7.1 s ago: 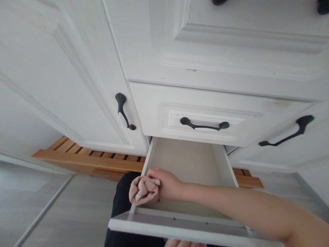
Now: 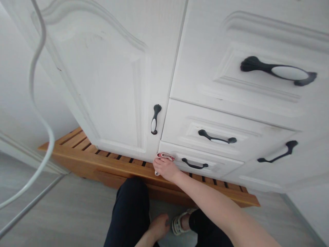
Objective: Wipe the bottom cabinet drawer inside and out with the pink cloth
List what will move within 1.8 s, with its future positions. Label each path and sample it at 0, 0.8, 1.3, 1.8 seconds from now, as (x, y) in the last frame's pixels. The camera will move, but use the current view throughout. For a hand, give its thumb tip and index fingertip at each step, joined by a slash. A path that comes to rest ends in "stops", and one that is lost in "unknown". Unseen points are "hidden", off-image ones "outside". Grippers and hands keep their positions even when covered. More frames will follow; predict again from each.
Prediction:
pink cloth: (163, 162) (194, 159) (233, 171) (178, 169)
right hand: (157, 167)/(157, 167) (198, 162)/(186, 160) (239, 175)/(227, 171) (175, 173)/(169, 169)

